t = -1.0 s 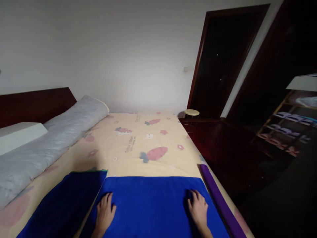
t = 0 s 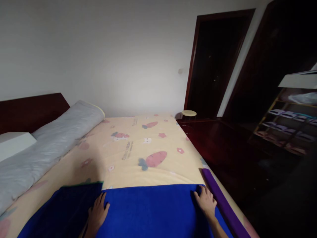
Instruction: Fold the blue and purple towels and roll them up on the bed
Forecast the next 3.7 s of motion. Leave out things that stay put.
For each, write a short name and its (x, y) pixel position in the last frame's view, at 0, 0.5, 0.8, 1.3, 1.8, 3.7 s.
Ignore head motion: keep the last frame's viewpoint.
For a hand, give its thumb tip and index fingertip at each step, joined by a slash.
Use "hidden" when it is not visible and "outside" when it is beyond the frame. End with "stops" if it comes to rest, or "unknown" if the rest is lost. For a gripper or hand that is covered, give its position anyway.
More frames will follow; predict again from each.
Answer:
left hand: (105, 202)/(105, 193) (131, 200)/(134, 187) (132, 199)/(133, 189) (107, 195)/(106, 190) (120, 213)/(119, 201) unknown
right hand: (196, 191)/(200, 186) (173, 201)/(166, 189) (165, 201)/(162, 192) (197, 190)/(199, 185) (192, 208)/(192, 199) (203, 215)/(205, 204)

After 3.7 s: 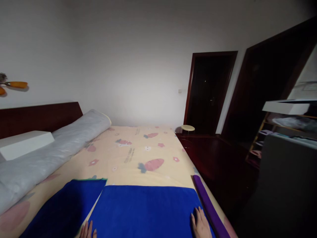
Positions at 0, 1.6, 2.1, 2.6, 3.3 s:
blue towel: (147, 213) (149, 211) (150, 212) (146, 190) (144, 186)

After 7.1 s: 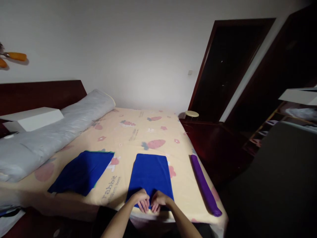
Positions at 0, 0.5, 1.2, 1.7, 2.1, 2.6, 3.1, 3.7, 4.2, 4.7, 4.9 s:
left hand: (150, 204)/(149, 208) (140, 195)/(139, 191) (128, 197)/(130, 190) (144, 193)/(147, 186) (127, 191)/(132, 186) (132, 187)/(136, 180) (144, 186)/(149, 177) (146, 182)/(150, 172) (142, 179)/(146, 169) (133, 174)/(136, 167) (146, 176)/(148, 167)
right hand: (150, 207)/(152, 208) (162, 189)/(162, 190) (174, 201)/(172, 197) (154, 191)/(150, 186) (169, 193)/(165, 186) (167, 189)/(164, 181) (154, 187)/(150, 178) (152, 183)/(149, 174) (162, 179)/(159, 171) (169, 175)/(167, 170) (154, 176)/(151, 169)

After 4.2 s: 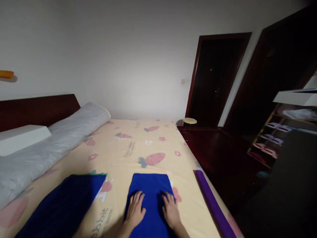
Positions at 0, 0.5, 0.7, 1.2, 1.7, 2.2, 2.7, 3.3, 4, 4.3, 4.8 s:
left hand: (140, 209)/(144, 194) (129, 203)/(133, 192) (144, 203)/(147, 190) (129, 197)/(134, 188) (134, 193)/(137, 183) (147, 193)/(150, 182) (134, 186)/(137, 176) (140, 185)/(141, 176) (146, 197)/(147, 186) (140, 217)/(140, 202) (127, 234)/(132, 218)
right hand: (165, 208)/(160, 196) (173, 201)/(169, 192) (155, 204)/(150, 193) (170, 196)/(166, 186) (168, 190)/(165, 182) (149, 195)/(145, 187) (169, 182)/(167, 176) (158, 184)/(157, 177) (152, 196)/(153, 186) (164, 217)/(163, 203) (179, 229)/(172, 213)

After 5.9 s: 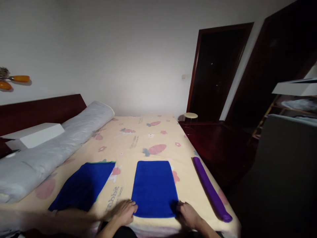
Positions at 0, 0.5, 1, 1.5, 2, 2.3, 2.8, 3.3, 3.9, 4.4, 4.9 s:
left hand: (130, 217)/(136, 214) (126, 210)/(129, 212) (127, 207)/(129, 210) (128, 207)/(129, 208) (131, 207)/(135, 210) (138, 206)/(136, 205) (139, 207)/(137, 203) (138, 208)/(137, 204) (136, 203)/(136, 206) (154, 232)/(160, 209) (138, 218)/(139, 205)

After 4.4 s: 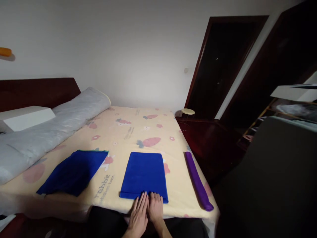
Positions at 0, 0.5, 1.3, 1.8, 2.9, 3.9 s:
left hand: (141, 216)/(149, 196) (127, 203)/(129, 192) (121, 201)/(128, 193) (124, 194)/(128, 193) (122, 191)/(122, 193) (134, 191)/(140, 189)
right hand: (151, 198)/(150, 195) (156, 197)/(155, 198) (169, 205)/(164, 200) (166, 200)/(165, 199) (167, 193)/(168, 193) (154, 194)/(149, 189)

